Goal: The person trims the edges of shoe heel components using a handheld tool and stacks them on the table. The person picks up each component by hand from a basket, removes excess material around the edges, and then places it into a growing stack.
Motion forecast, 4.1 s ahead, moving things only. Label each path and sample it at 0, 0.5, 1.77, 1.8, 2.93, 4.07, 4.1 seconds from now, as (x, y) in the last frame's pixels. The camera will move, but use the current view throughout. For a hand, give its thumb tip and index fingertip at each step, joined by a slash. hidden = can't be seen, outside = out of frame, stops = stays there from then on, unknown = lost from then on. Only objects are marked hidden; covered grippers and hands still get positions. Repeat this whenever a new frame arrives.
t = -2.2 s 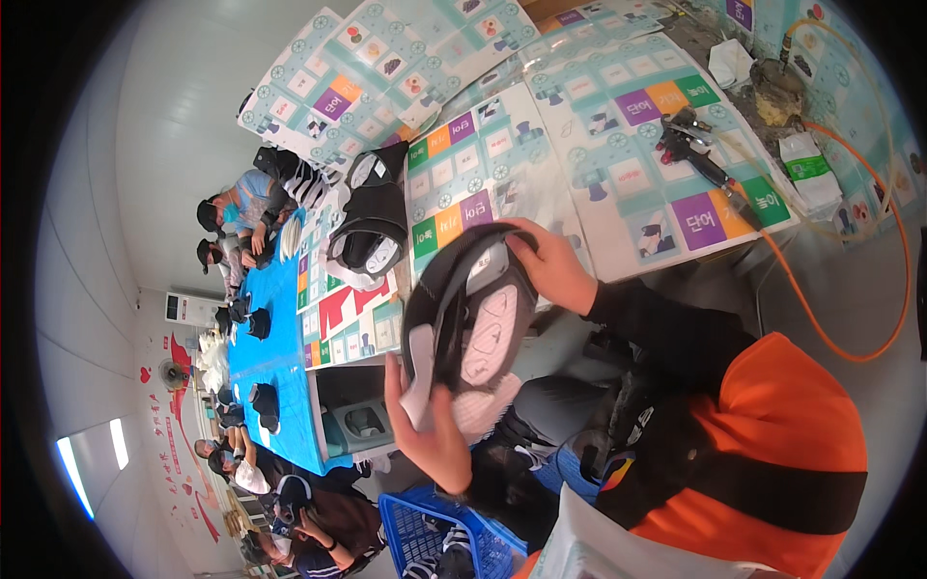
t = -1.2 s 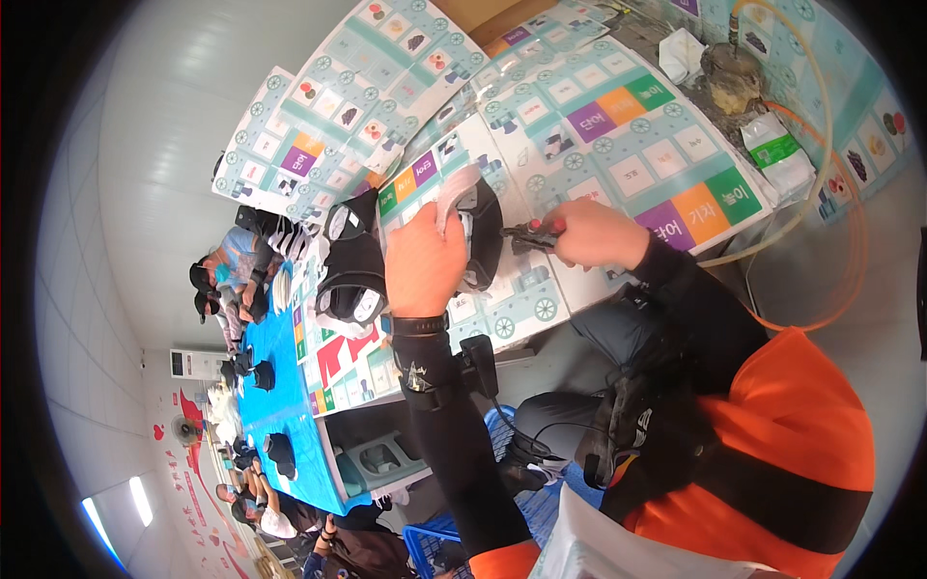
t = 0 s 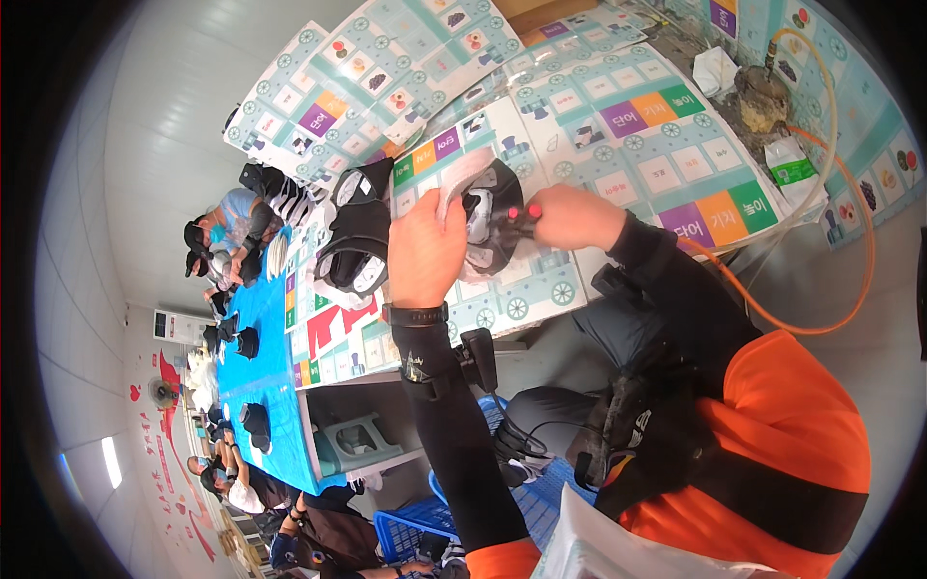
black and grey shoe heel component: (484, 214) (485, 212) (489, 216) (489, 218) (389, 472) (272, 431) (272, 431)
spray gun with red knobs and orange hose: (521, 217) (530, 232) (547, 228) (548, 228) (662, 150) (661, 158) (661, 158)
black and grey shoe heel component: (352, 266) (352, 266) (352, 266) (352, 266) (352, 266) (335, 261) (330, 267)
left hand: (457, 200)/(448, 200) (457, 199)/(447, 198) (450, 209)/(440, 213) (449, 211)/(440, 215) (440, 482)/(419, 500) (301, 274)/(302, 264) (290, 284)/(290, 272)
right hand: (543, 226)/(545, 227) (556, 238)/(560, 238) (571, 234)/(558, 229) (573, 239)/(558, 233) (679, 160)/(667, 125) (600, 293)/(581, 277) (594, 294)/(574, 278)

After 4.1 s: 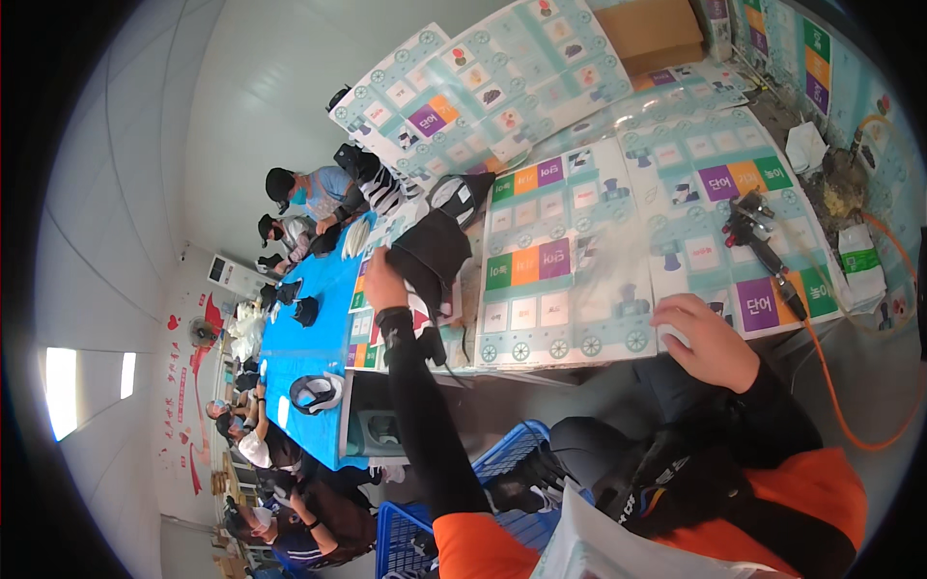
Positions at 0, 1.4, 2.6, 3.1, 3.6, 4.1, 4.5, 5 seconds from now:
spray gun with red knobs and orange hose: (753, 229) (753, 229) (753, 229) (753, 229) (753, 229) (749, 216) (659, 266) (652, 268)
black and grey shoe heel component: (430, 256) (548, 454) (592, 468) (568, 438) (512, 347) (601, 256) (611, 248) (605, 253)
left hand: (386, 261)/(388, 250) (518, 483)/(497, 430) (546, 467)/(553, 464) (520, 480)/(500, 455) (449, 397)/(436, 386) (572, 232)/(566, 214) (587, 235)/(585, 218) (584, 234)/(572, 223)
right hand: (673, 343)/(661, 325) (571, 414)/(550, 401) (568, 424)/(573, 429) (571, 403)/(542, 394) (668, 283)/(659, 245) (749, 235)/(762, 215) (668, 290)/(664, 286) (661, 291)/(658, 283)

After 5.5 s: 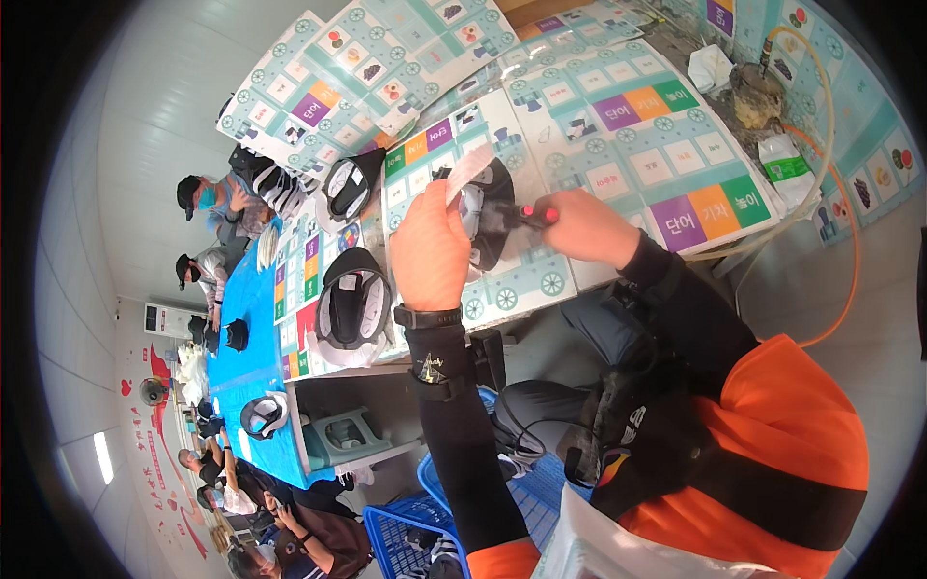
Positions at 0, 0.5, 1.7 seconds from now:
spray gun with red knobs and orange hose: (535, 216) (537, 236) (566, 203)
black and grey shoe heel component: (482, 210) (484, 208) (450, 227)
left hand: (455, 200)/(442, 187) (449, 203)/(439, 186) (416, 239)/(403, 226)
right hand: (554, 229)/(550, 231) (558, 247)/(549, 242) (577, 223)/(567, 202)

